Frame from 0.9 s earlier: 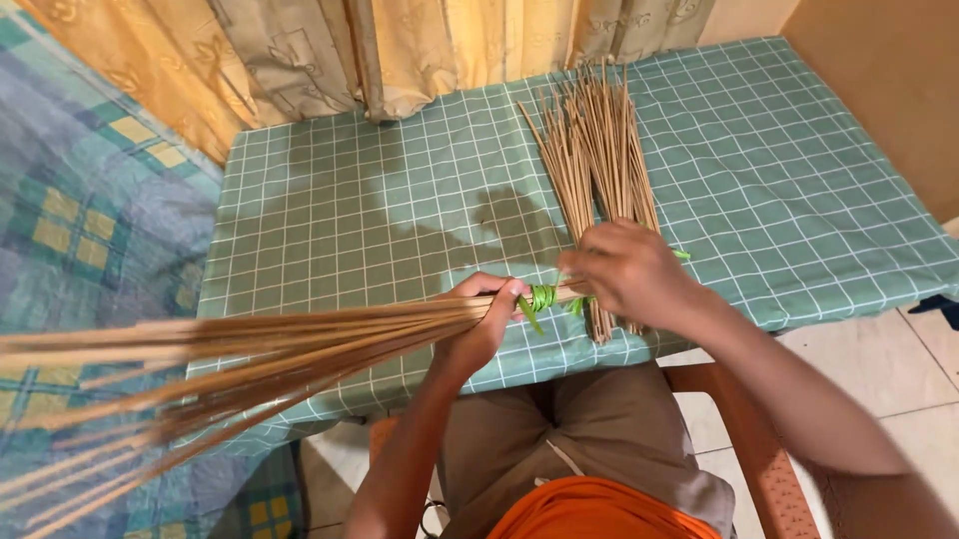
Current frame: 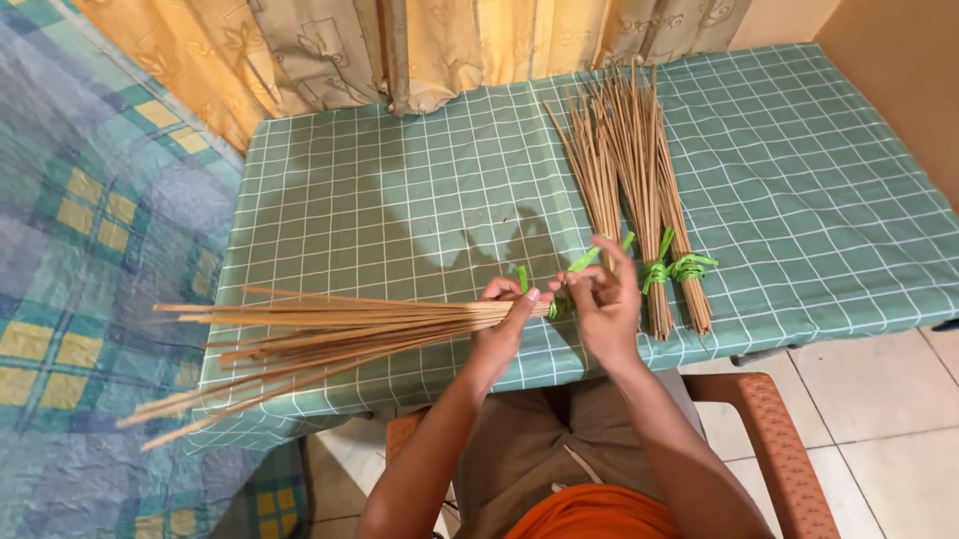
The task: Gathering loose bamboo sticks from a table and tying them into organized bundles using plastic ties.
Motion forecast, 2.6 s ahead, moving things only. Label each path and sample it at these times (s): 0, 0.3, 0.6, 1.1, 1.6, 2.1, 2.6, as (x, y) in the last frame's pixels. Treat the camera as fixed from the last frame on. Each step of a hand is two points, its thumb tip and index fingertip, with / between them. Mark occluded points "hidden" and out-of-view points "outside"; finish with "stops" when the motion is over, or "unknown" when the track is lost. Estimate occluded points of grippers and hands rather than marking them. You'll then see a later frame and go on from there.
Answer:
bamboo stick bundle with green tie: (375, 329) (377, 304) (361, 318) (360, 322) (354, 379) (377, 252) (445, 160)
green plastic tie: (554, 296) (538, 295) (533, 289) (524, 297) (529, 297) (562, 256) (636, 252)
left hand: (536, 287)/(524, 292) (520, 279)/(514, 280) (542, 293)/(534, 286) (530, 283)/(526, 285) (531, 295)/(533, 292) (492, 219)/(515, 244) (617, 194)/(609, 210)
right hand: (569, 277)/(593, 237) (545, 277)/(549, 267) (535, 283)/(539, 261) (531, 295)/(528, 286) (541, 295)/(529, 287) (602, 248)/(606, 220) (615, 263)/(636, 190)

